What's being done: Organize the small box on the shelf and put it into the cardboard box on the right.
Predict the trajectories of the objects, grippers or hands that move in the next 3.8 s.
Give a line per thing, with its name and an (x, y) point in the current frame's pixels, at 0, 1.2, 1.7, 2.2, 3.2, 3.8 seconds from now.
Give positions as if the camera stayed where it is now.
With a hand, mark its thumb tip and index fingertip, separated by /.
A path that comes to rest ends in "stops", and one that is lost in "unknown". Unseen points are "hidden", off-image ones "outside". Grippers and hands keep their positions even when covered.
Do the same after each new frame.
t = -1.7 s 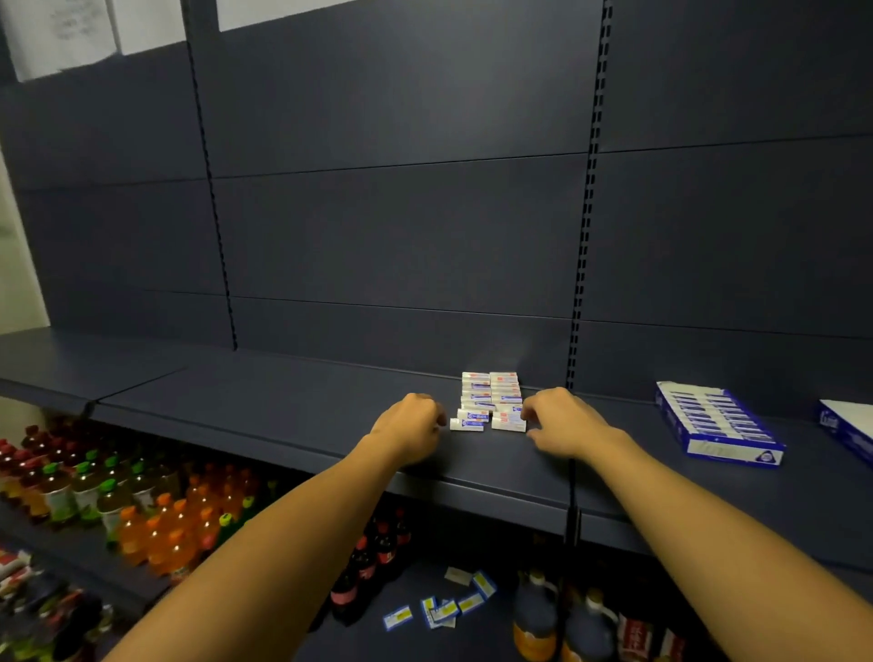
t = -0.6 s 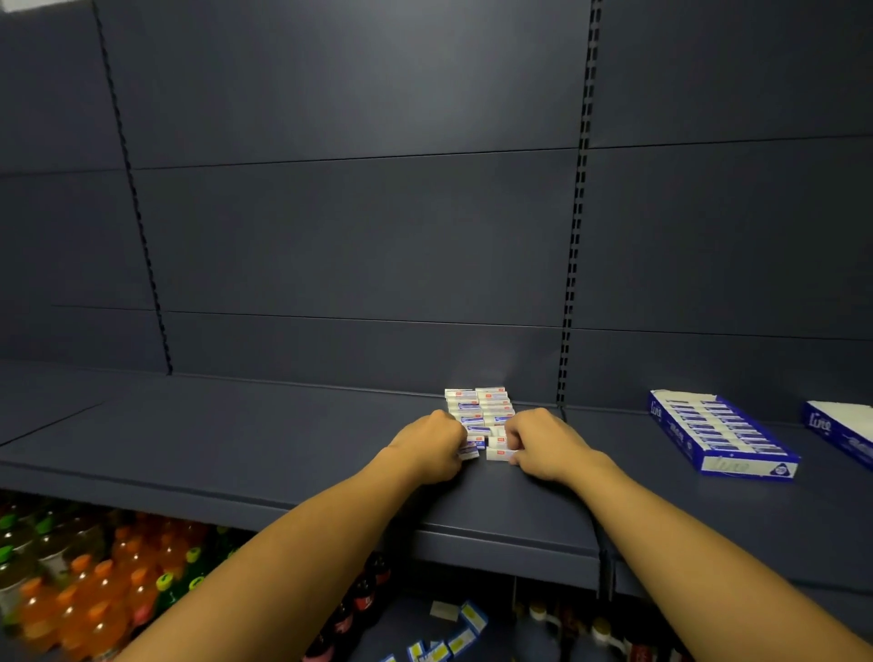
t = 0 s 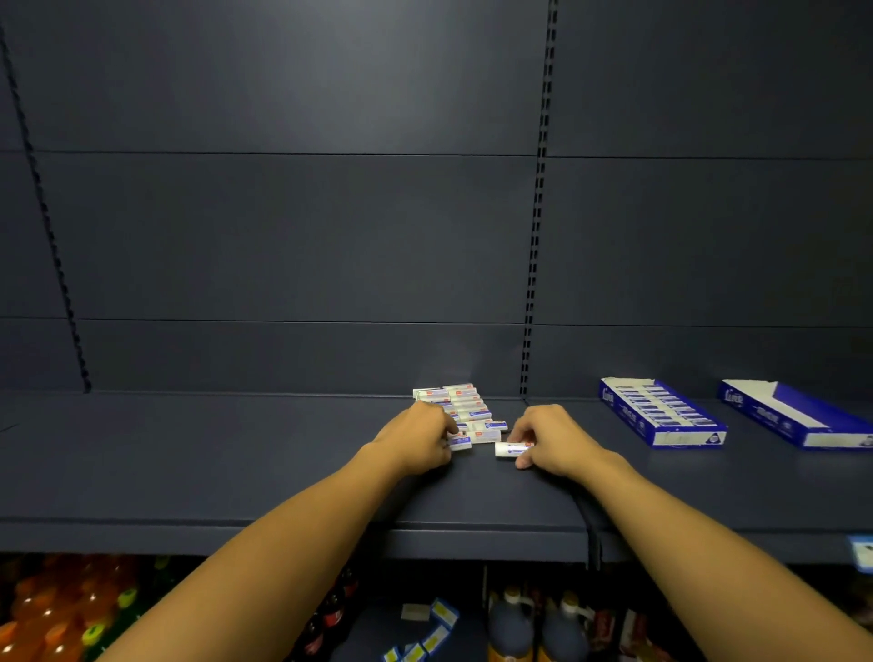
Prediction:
small white and blue box: (458, 442) (726, 455) (820, 457) (807, 431) (755, 378) (748, 394)
small white and blue box: (513, 449) (871, 499) outside outside (808, 379) (797, 373)
left hand: (443, 447)/(451, 439) (713, 456)/(709, 447) (813, 458)/(803, 446) (798, 431)/(791, 425) (752, 377)/(746, 374) (740, 388)/(732, 387)
right hand: (520, 469)/(510, 448) outside/(868, 492) outside outside (804, 381)/(800, 375) (792, 379)/(786, 374)

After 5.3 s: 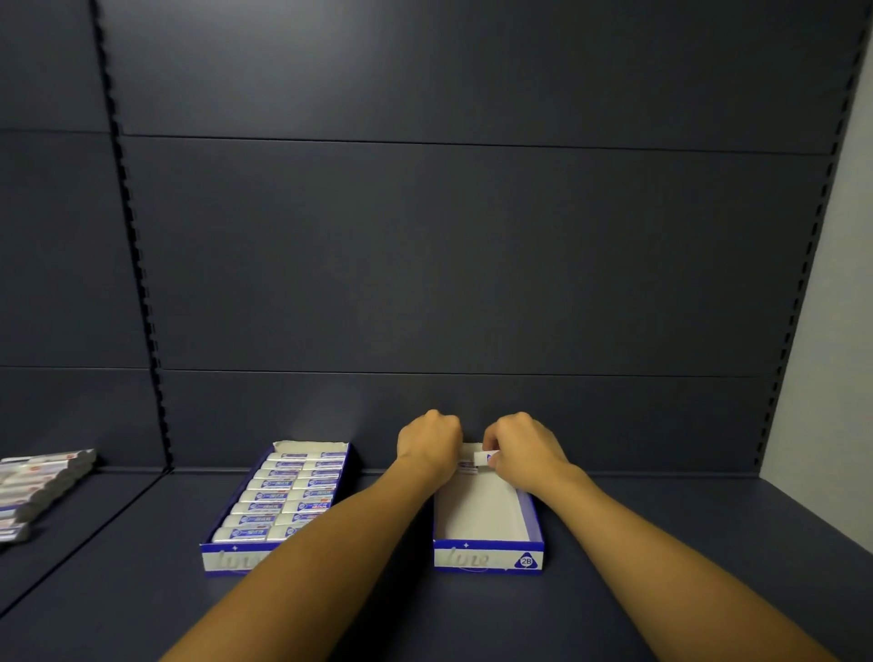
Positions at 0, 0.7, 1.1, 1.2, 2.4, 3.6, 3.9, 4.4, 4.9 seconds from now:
left hand: (447, 448)/(449, 447) (400, 429)/(400, 431) (395, 430)/(394, 434) (394, 432)/(394, 435) (324, 439)/(329, 434) outside outside outside outside
right hand: (493, 453)/(488, 448) (492, 453)/(491, 443) (489, 452)/(487, 443) (491, 451)/(490, 445) (452, 432)/(460, 429) outside outside outside outside

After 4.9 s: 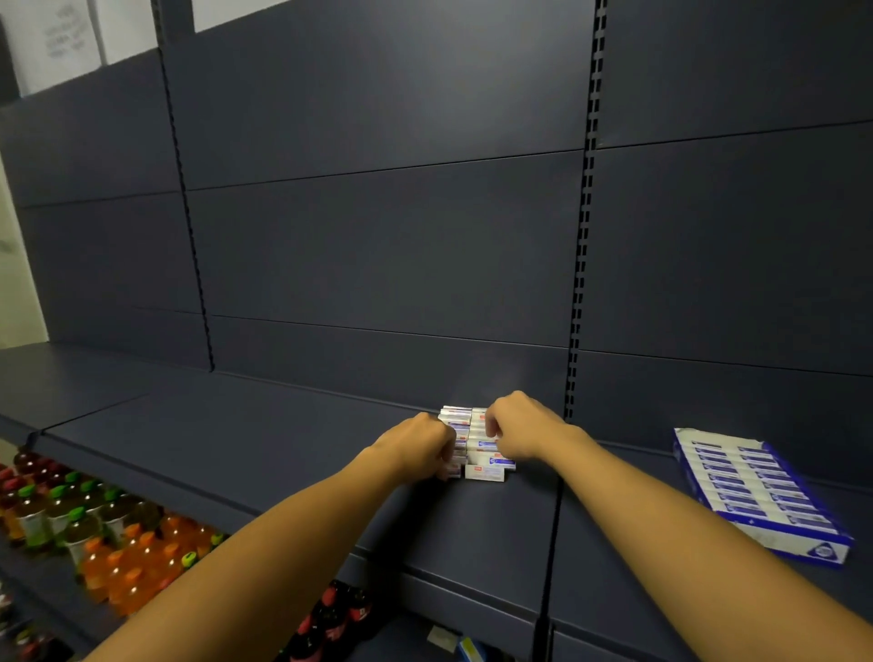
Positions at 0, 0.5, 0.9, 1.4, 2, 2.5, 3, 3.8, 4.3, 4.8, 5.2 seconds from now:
small white and blue box: (453, 468) (445, 463) (428, 458) (450, 452) (593, 504) (795, 583) outside outside outside outside outside
small white and blue box: (484, 474) (483, 474) (476, 477) (495, 469) (707, 562) outside outside outside outside outside outside
left hand: (442, 472)/(441, 453) (431, 460)/(436, 446) (420, 455)/(425, 445) (445, 453)/(451, 441) (580, 506)/(586, 492) (786, 584)/(777, 547) outside outside outside outside outside
right hand: (511, 440)/(493, 437) (497, 470)/(489, 466) (497, 472)/(489, 474) (515, 489)/(508, 469) (718, 585)/(712, 562) outside outside outside outside outside outside

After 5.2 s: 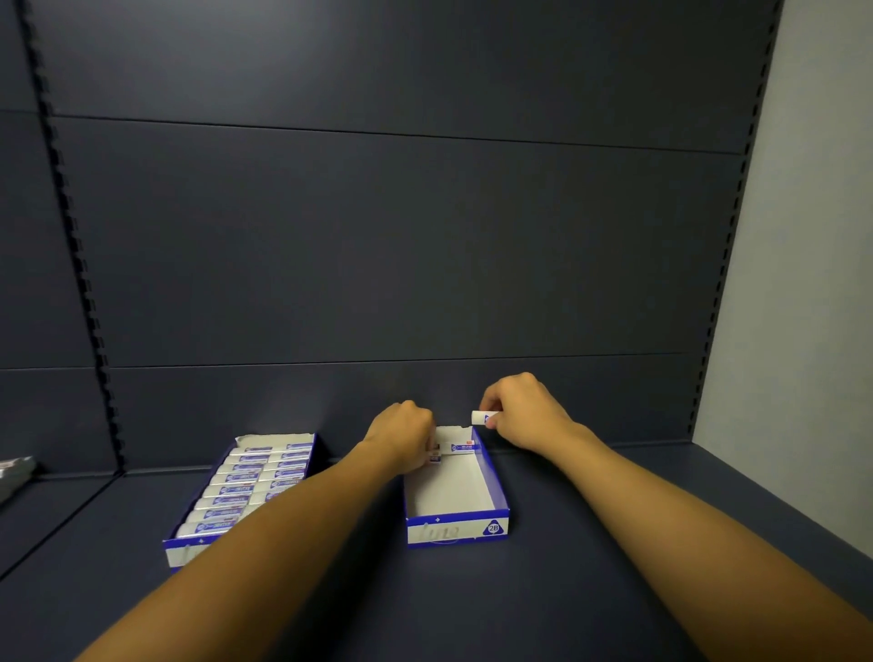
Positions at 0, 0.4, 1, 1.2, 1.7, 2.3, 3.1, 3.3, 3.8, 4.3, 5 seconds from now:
small white and blue box: (484, 418) (480, 422) (455, 449) (450, 451) (450, 454) (452, 455) (461, 457) stops
left hand: (431, 446)/(428, 438) (429, 442)/(427, 433) (350, 415)/(355, 416) (340, 419)/(346, 417) (341, 423)/(346, 421) (327, 434)/(333, 430) (73, 521)/(85, 530) outside outside outside outside
right hand: (492, 419)/(483, 414) (486, 425)/(477, 421) (461, 443)/(460, 432) (452, 446)/(452, 431) (449, 446)/(450, 436) (450, 445)/(449, 439) (303, 445)/(289, 444) (240, 475)/(232, 468) (39, 556)/(43, 542) outside outside

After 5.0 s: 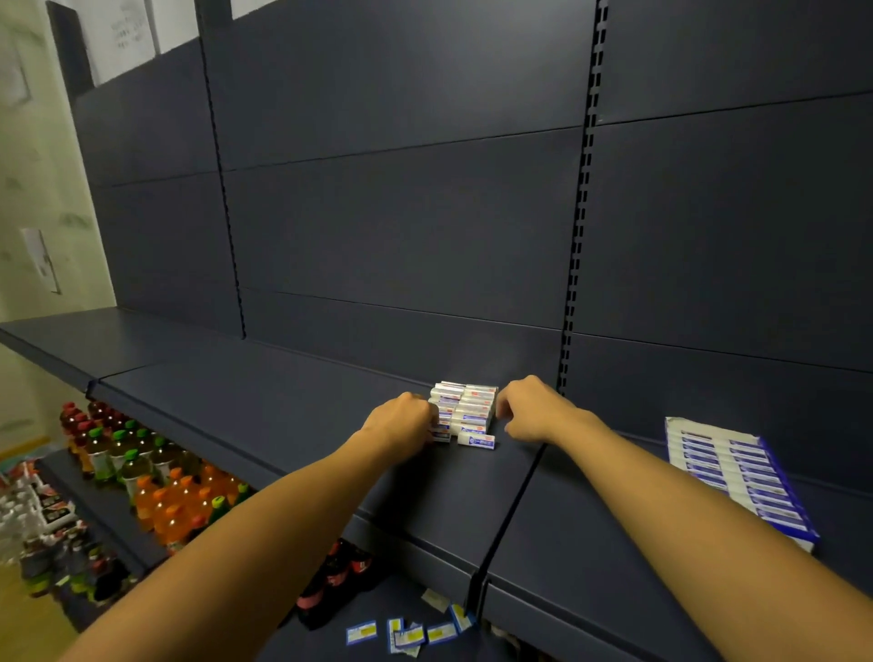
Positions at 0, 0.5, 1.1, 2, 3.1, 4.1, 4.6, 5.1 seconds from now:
small white and blue box: (439, 435) (436, 437) (413, 410) (456, 426) (757, 583) outside outside outside
small white and blue box: (476, 441) (476, 440) (470, 439) (530, 443) outside outside outside outside
left hand: (428, 434)/(431, 419) (433, 434)/(429, 426) (406, 410)/(408, 407) (447, 423)/(446, 418) (728, 571)/(735, 563) outside outside outside
right hand: (518, 423)/(502, 420) (489, 435)/(485, 425) (469, 446)/(471, 433) (546, 447)/(535, 444) outside outside outside outside

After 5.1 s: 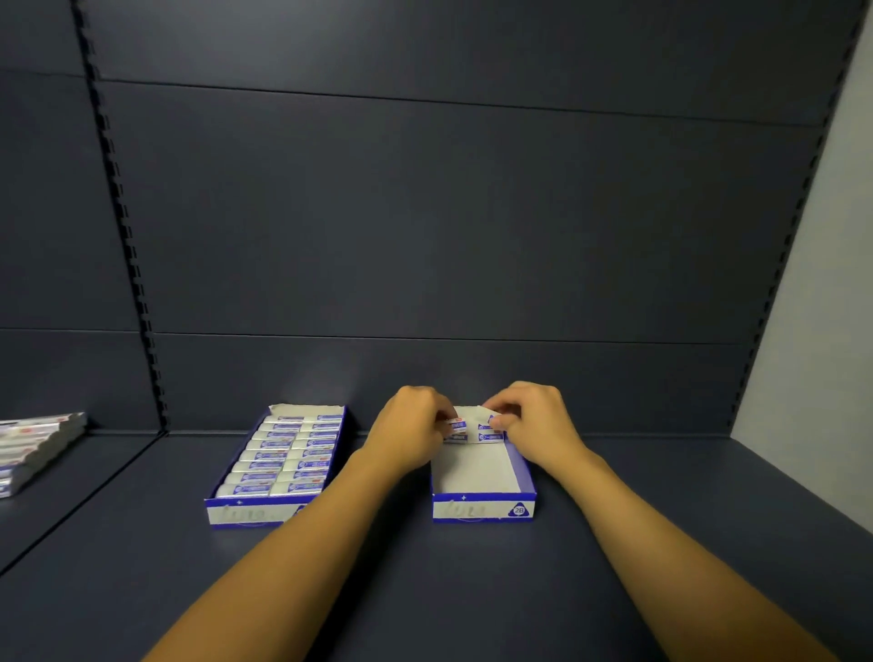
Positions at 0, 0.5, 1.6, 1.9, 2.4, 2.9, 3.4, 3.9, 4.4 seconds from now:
small white and blue box: (452, 423) (459, 433) (459, 443) stops
small white and blue box: (491, 420) (487, 431) (490, 431) (492, 422) (479, 437) (481, 442) (480, 445) (490, 445) (490, 445)
left hand: (445, 422)/(453, 417) (454, 426)/(459, 419) (451, 423)/(453, 421) (447, 428)/(453, 417) (413, 412)/(422, 398) (410, 415)/(420, 400) (412, 418)/(421, 405) (417, 418)/(424, 403) (285, 430)/(299, 413)
right hand: (493, 418)/(489, 410) (492, 426)/(487, 416) (489, 426)/(486, 416) (491, 416)/(487, 405) (479, 428)/(478, 416) (485, 432)/(480, 424) (479, 434)/(488, 423) (495, 433)/(483, 424) (446, 416)/(434, 407)

